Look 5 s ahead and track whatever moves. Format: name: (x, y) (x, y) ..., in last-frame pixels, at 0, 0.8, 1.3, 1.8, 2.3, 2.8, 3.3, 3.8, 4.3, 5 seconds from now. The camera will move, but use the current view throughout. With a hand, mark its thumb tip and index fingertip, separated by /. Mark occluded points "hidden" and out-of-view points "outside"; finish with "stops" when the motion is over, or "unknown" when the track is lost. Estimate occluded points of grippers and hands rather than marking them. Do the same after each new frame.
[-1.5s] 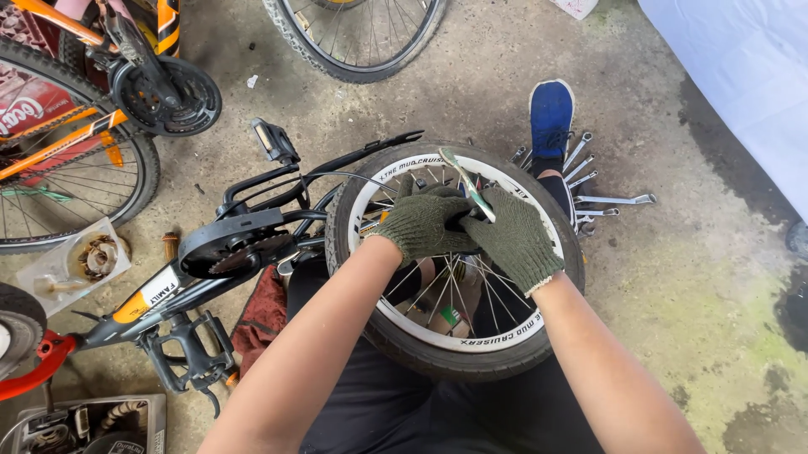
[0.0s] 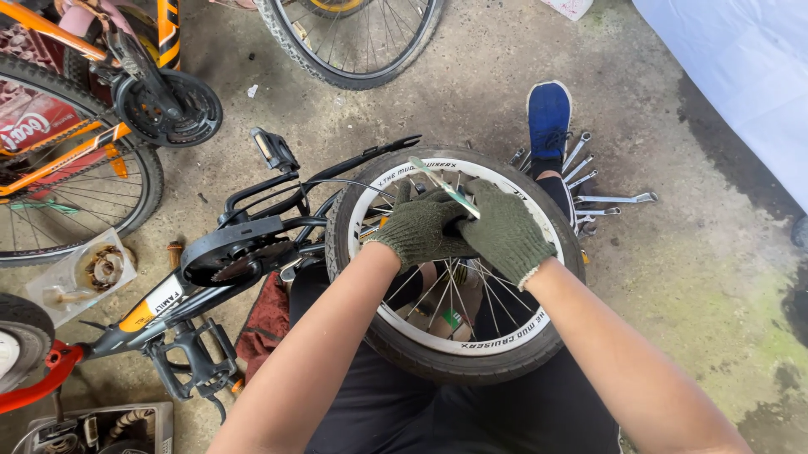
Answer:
green and white toothbrush: (446, 188) (446, 195) (447, 194) (452, 193) (464, 195) (493, 181) (517, 231) (488, 245) (516, 252) (482, 222)
right hand: (456, 218)/(463, 185) (472, 231)/(457, 186) (472, 224)/(462, 185) (462, 233)/(467, 182) (477, 229)/(470, 187) (486, 222)/(497, 192) (527, 260)/(532, 240) (513, 256)/(505, 238) (529, 269)/(530, 252) (476, 248)/(484, 231)

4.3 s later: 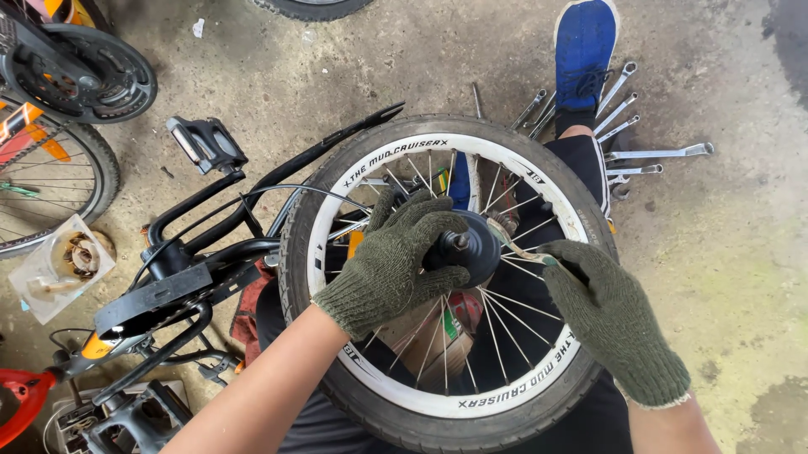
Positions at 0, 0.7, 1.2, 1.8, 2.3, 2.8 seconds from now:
green and white toothbrush: (533, 256) (486, 226) (468, 219) (469, 219) (470, 213) (467, 210)
left hand: (462, 283)/(461, 234) (470, 275)/(471, 227) (451, 248)/(459, 215) (457, 255)/(467, 217) (454, 239)/(460, 209) (455, 243)/(458, 211)
right hand: (548, 282)/(551, 254) (478, 266)/(490, 235) (476, 251)/(474, 241) (472, 251)/(476, 241) (459, 250)/(475, 231) (459, 249)/(462, 224)

